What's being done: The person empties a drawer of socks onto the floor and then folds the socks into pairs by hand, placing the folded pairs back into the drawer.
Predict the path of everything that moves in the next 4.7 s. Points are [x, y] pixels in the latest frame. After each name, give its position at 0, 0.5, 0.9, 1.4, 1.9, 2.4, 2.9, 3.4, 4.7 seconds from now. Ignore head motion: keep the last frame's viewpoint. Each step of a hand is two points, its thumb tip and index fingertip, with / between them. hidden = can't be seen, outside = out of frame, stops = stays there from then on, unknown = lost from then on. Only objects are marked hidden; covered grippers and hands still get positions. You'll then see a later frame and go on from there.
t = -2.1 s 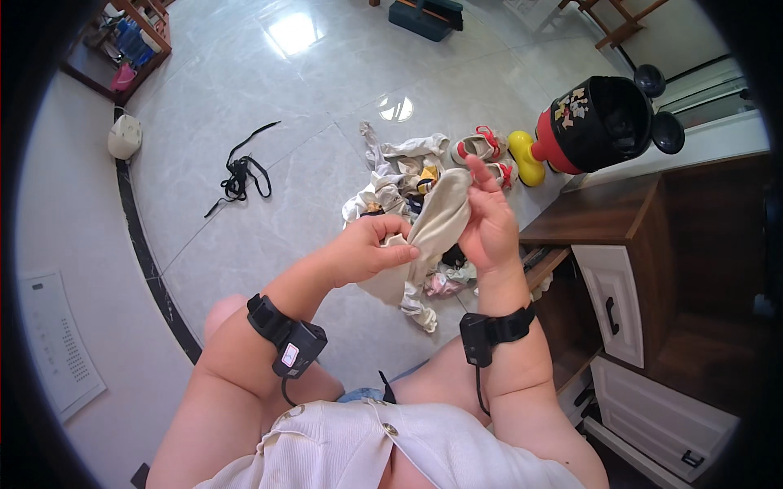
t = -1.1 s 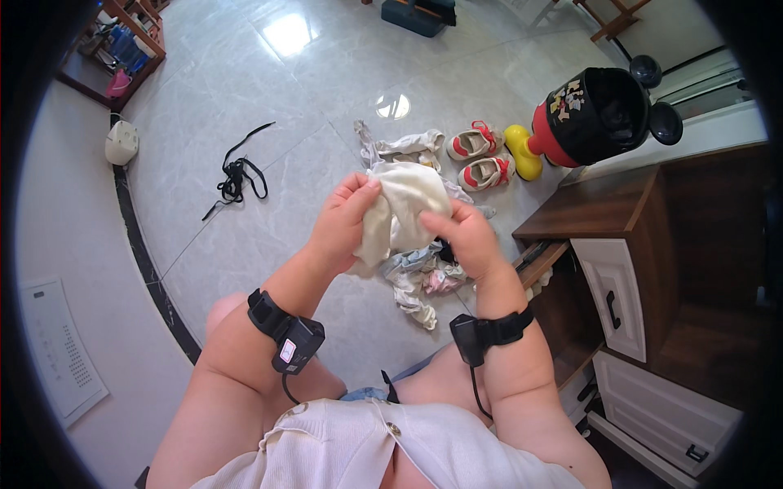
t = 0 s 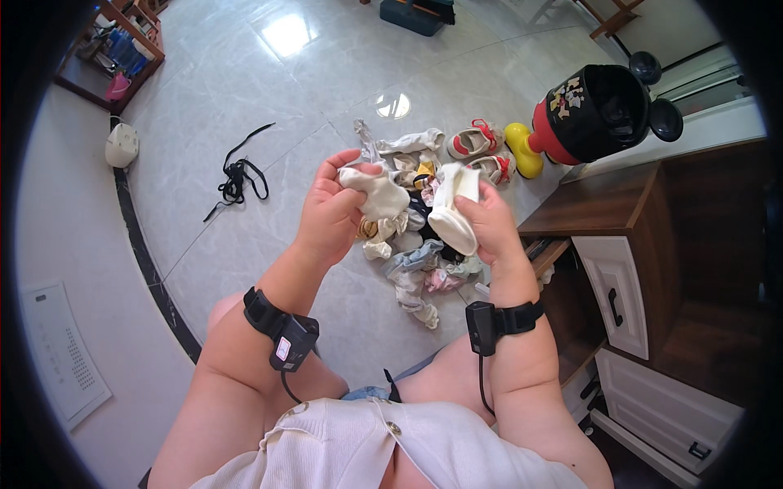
white sock: [377, 193] [407, 218] [380, 195] [395, 203] [394, 193] [387, 196] [399, 224] [427, 196] [404, 204]
white sock: [453, 210] [432, 183] [450, 190] [418, 227] [453, 193] [415, 202] [415, 226] [435, 198] [411, 198]
left hand: [361, 197]/[357, 156] [408, 226]/[407, 216] [389, 208]/[394, 197] [401, 219]/[408, 177] [394, 196]/[401, 177] [387, 195]/[403, 185] [348, 165]/[390, 162] [343, 177]/[355, 174] [409, 201]/[422, 189]
right hand: [455, 197]/[457, 181] [443, 184]/[436, 172] [459, 185]/[453, 169] [435, 214]/[426, 199] [453, 189]/[445, 186] [418, 234]/[424, 184] [431, 246]/[416, 226] [507, 189]/[504, 167] [437, 203]/[434, 194]

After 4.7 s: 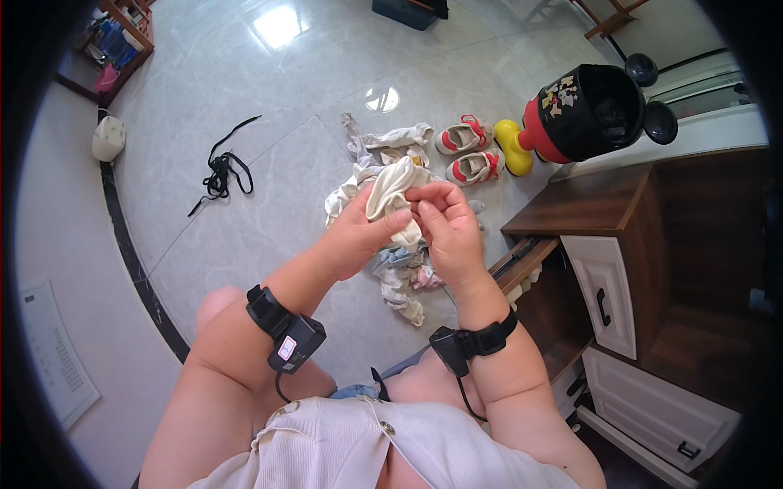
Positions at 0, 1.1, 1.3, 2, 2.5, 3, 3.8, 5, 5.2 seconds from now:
white sock: [391, 202] [376, 274] [393, 256] [395, 259] [393, 248] [397, 248] [393, 217] [381, 208] [415, 230]
white sock: [399, 196] [479, 199] [453, 221] [423, 208] [410, 225] [405, 234] [398, 215] [381, 208] [417, 222]
left hand: [397, 199]/[410, 186] [387, 241]/[399, 248] [408, 222]/[415, 237] [410, 243]/[423, 196] [399, 223]/[410, 207] [402, 226]/[408, 206] [387, 215]/[379, 182] [375, 197]/[375, 196] [400, 217]/[409, 211]
right hand: [425, 201]/[423, 191] [535, 180]/[533, 171] [445, 220]/[470, 205] [431, 202]/[437, 185] [431, 222]/[435, 221] [419, 229]/[414, 206] [397, 221]/[404, 207] [385, 255]/[379, 239] [411, 228]/[423, 210]

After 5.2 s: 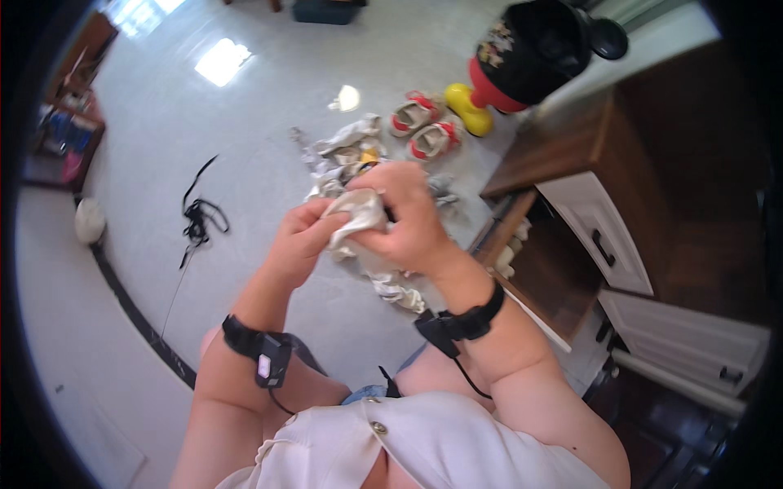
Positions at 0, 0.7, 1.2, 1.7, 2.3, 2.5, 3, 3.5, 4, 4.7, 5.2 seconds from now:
white sock: [360, 226] [341, 235] [353, 237] [353, 235] [349, 226] [348, 232] [352, 216] [339, 201] [337, 199] [337, 208] [380, 211]
white sock: [360, 218] [341, 225] [355, 222] [353, 225] [348, 218] [347, 221] [351, 208] [336, 198] [337, 199] [337, 208] [380, 211]
left hand: [343, 217]/[353, 208] [327, 214]/[335, 207] [350, 220]/[352, 186] [339, 214]/[345, 187] [343, 212]/[339, 186] [332, 211]/[341, 193] [339, 224]/[345, 192] [321, 190]/[336, 183] [318, 189]/[336, 177] [342, 211]/[332, 188] [381, 242]/[379, 189]
right hand: [353, 226]/[355, 205] [352, 209]/[347, 194] [350, 228]/[340, 193] [362, 222]/[341, 186] [348, 212]/[342, 207] [347, 219]/[337, 203] [357, 201]/[344, 193] [359, 214]/[352, 176] [356, 220]/[361, 200] [347, 217]/[355, 187] [381, 232]/[386, 192]

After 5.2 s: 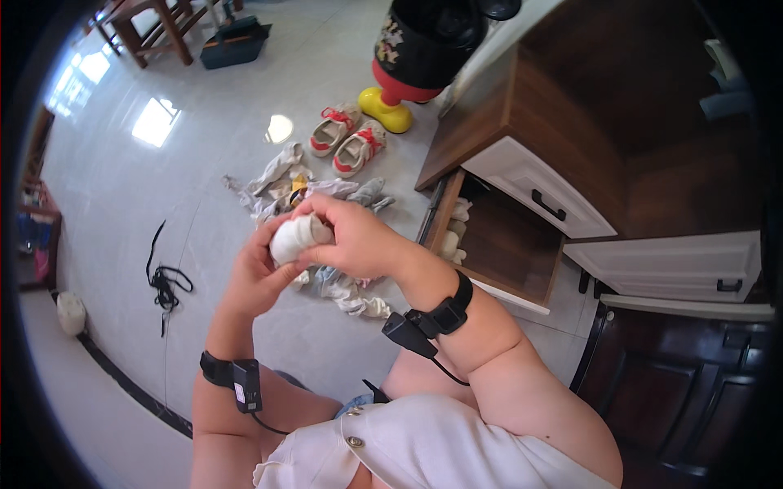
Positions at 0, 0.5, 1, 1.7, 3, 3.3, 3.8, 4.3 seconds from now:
white sock: [300, 237] [487, 221] [471, 204] hidden [480, 210] stops
white sock: [300, 237] [487, 221] [471, 204] hidden [480, 210] stops
gray sock: [371, 194] [371, 194] [371, 194] [371, 194] [361, 255] [358, 222] [328, 233] [343, 259]
left hand: [308, 266]/[295, 217] [430, 267]/[430, 245] [428, 289]/[436, 268] [321, 252]/[319, 243] [313, 253]/[312, 239] [270, 238]/[278, 230] [313, 252]/[331, 262] [303, 257]/[316, 243]
right hand: [301, 258]/[298, 220] [484, 235]/[493, 213] [472, 213]/[484, 203] [448, 212]/[448, 189] [369, 278]/[368, 259] [418, 237]/[415, 221] [326, 281]/[337, 238] [344, 279]/[329, 261]

